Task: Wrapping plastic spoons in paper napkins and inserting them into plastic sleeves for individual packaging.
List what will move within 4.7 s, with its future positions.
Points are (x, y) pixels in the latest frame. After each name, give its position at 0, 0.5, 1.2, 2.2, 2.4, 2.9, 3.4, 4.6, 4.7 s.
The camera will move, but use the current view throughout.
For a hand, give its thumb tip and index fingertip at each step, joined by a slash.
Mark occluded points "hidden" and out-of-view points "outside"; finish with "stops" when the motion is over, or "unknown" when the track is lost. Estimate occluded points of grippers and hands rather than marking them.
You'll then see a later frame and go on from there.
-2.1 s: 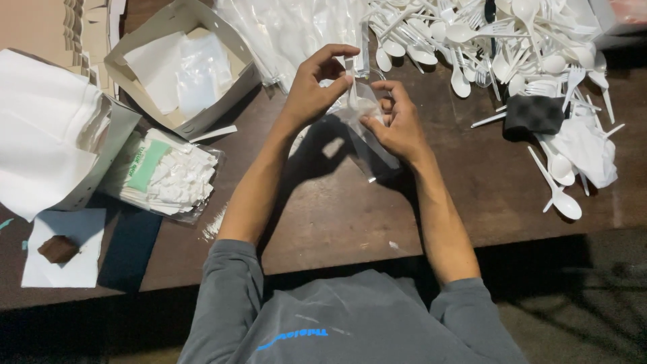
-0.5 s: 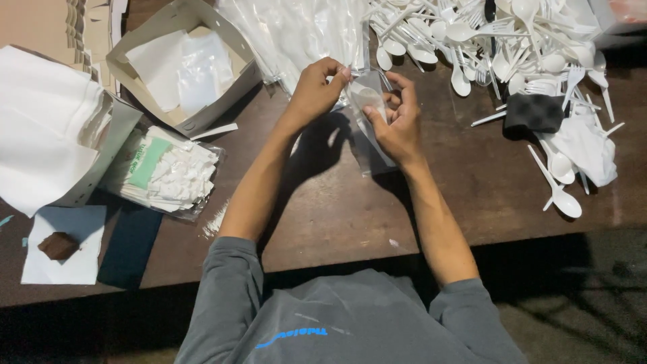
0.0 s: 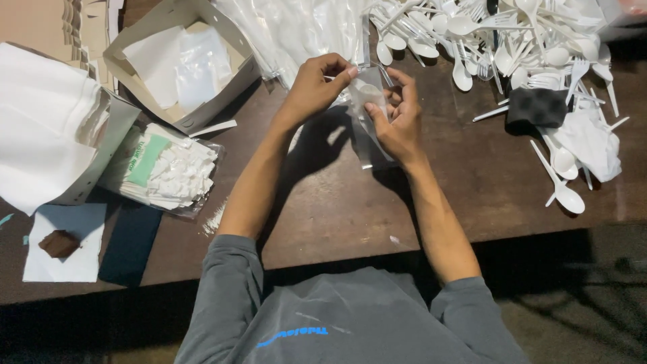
clear sleeve with napkin-wrapped cutlery: (371, 118) (376, 111) (376, 99) (364, 76) (362, 72) (351, 65) (341, 60) (343, 100) (344, 98)
left hand: (358, 69)/(353, 78) (361, 72)/(358, 54) (368, 81)/(371, 54) (347, 71)/(355, 44) (347, 64)/(349, 54) (331, 77)/(341, 31) (321, 68)/(327, 29) (329, 44)/(331, 40) (328, 42)/(331, 40)
right hand: (368, 105)/(387, 72) (383, 98)/(402, 68) (382, 95)/(404, 66) (375, 62)/(397, 33) (371, 55)/(391, 26) (361, 44)/(380, 16) (350, 42)/(366, 8) (336, 47)/(345, 41) (335, 51)/(343, 47)

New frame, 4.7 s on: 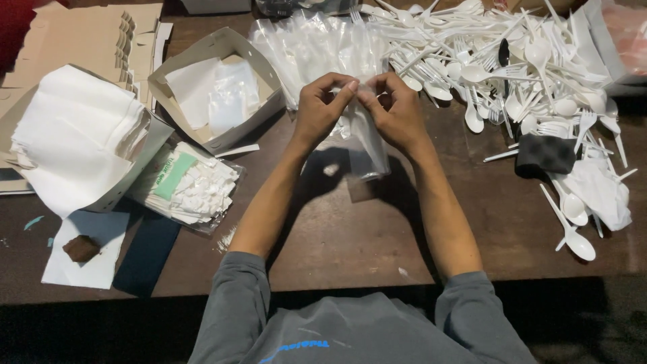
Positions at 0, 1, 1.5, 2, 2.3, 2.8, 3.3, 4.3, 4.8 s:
clear sleeve with napkin-wrapped cutlery: (366, 131) (387, 118) (386, 114) (383, 116) (387, 125) (366, 159) (388, 120) (396, 112) (377, 116)
left hand: (356, 82)/(358, 80) (379, 114)/(378, 111) (380, 108)/(379, 95) (384, 120)/(381, 117) (378, 135)/(383, 131) (375, 140)/(377, 144) (374, 115)/(373, 114) (378, 154)/(368, 142) (374, 108)/(366, 104)
right hand: (362, 90)/(368, 86) (407, 64)/(403, 75) (408, 63)/(402, 73) (401, 66)/(409, 61) (405, 64)/(406, 72) (416, 56)/(421, 49) (406, 78)/(405, 87) (417, 56)/(418, 68) (385, 74)/(386, 75)

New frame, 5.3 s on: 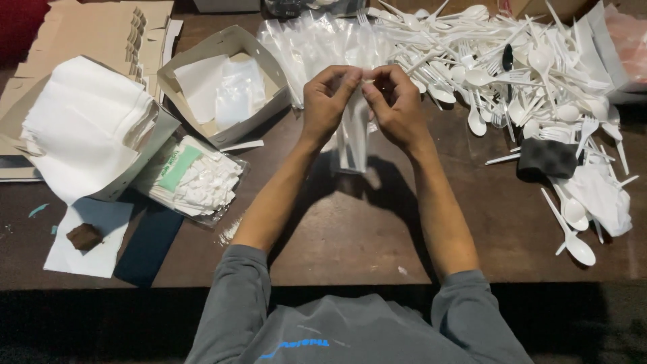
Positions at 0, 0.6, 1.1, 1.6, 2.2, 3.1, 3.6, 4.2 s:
clear sleeve with napkin-wrapped cutlery: (353, 125) (343, 121) (328, 108) (321, 78) hidden hidden hidden hidden
left hand: (360, 73)/(362, 73) (345, 65)/(344, 65) (311, 49)/(309, 52) (315, 88)/(303, 69) (339, 137)/(326, 112) (199, 103)/(199, 91) (206, 125)/(208, 112) (203, 124)/(204, 110)
right hand: (365, 85)/(368, 81) (345, 116)/(348, 116) (334, 139)/(351, 149) (352, 86)/(356, 98) (334, 79)/(348, 75) (231, 91)/(233, 80) (229, 106)/(231, 95) (217, 89)/(218, 87)

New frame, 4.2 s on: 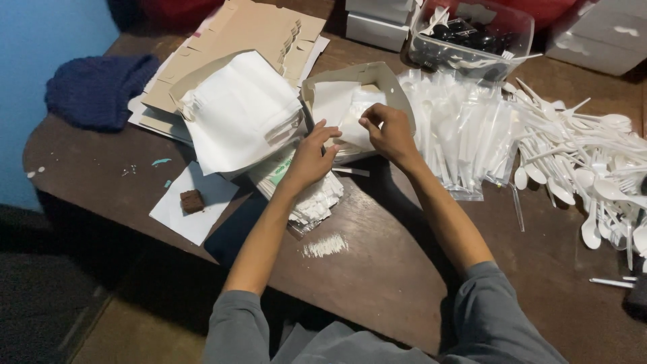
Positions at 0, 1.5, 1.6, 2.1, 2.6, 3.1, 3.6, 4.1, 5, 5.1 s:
empty clear plastic sleeve: (359, 116) (360, 122) (361, 122) (479, 120) (489, 194) (480, 210) stops
white plastic spoon: (591, 220) (591, 220) (591, 220) (591, 220) (591, 220) (591, 220) (591, 220) (589, 226) (587, 245) (554, 248)
left hand: (338, 147)/(343, 134) (356, 149)/(347, 118) (365, 150)/(357, 132) (419, 140)/(411, 135) (448, 180)/(455, 167) (448, 191)/(451, 174) (566, 238)/(567, 231) (581, 261)/(592, 258) (609, 235)/(614, 218) (570, 230)/(577, 214)
right hand: (359, 119)/(360, 117) (366, 135)/(369, 125) (371, 130)/(372, 123) (524, 110)/(550, 95) (534, 209)/(538, 205) (513, 221)/(514, 221) (625, 266)/(630, 269) (628, 284)/(629, 288) (601, 269)/(601, 260) (566, 269)/(568, 265)

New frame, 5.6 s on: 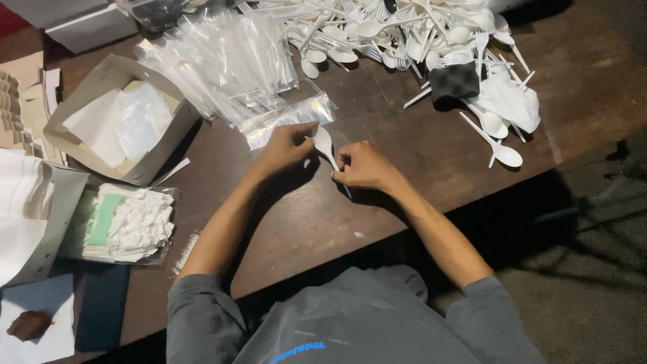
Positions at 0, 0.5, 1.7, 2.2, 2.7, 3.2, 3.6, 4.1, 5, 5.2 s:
white plastic fork: hidden hidden (317, 82) (330, 141) (327, 159) (327, 167) (320, 165) hidden hidden hidden
left hand: (316, 145)/(322, 127) (314, 131)/(315, 119) (305, 118)/(307, 113) (310, 126)/(312, 120) (308, 126)/(311, 121) (312, 129)/(312, 125) (308, 123)/(304, 120) (101, 105)/(105, 102) outside outside
right hand: (334, 172)/(340, 171) (333, 122)/(345, 128) (318, 78)/(316, 70) (334, 153)/(328, 132) (329, 178)/(321, 151) (319, 174)/(321, 154) (307, 166)/(327, 168) (186, 136)/(207, 136) (5, 241)/outside outside

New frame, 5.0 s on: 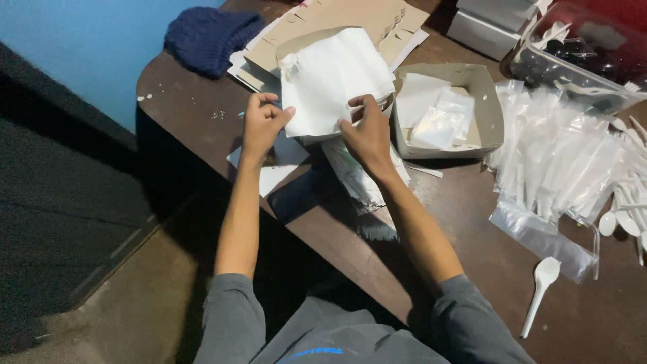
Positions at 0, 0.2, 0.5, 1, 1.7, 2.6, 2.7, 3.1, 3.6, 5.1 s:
white plastic spoon: (539, 294) (539, 294) (539, 294) (539, 294) (539, 294) (539, 294) (539, 294) (546, 294) (544, 294) (495, 263)
white paper napkin: (318, 99) (316, 100) (319, 99) (341, 86) (423, 95) (511, 281) (508, 281) (507, 281) stops
left hand: (292, 108)/(275, 99) (290, 101)/(277, 92) (288, 92)/(284, 89) (341, 64)/(339, 68) (381, 58)/(382, 50) (504, 244)/(505, 237) (499, 244)/(500, 239) (501, 246)/(503, 239) (496, 235)/(498, 229) (495, 224)/(489, 222)
right hand: (341, 121)/(352, 104) (343, 114)/(355, 93) (351, 116)/(357, 104) (342, 113)/(347, 98) (451, 95)/(465, 72) (537, 297)/(537, 282) (545, 295)/(545, 287) (549, 294)/(558, 293) (551, 298)/(559, 294) (496, 268)/(498, 256)

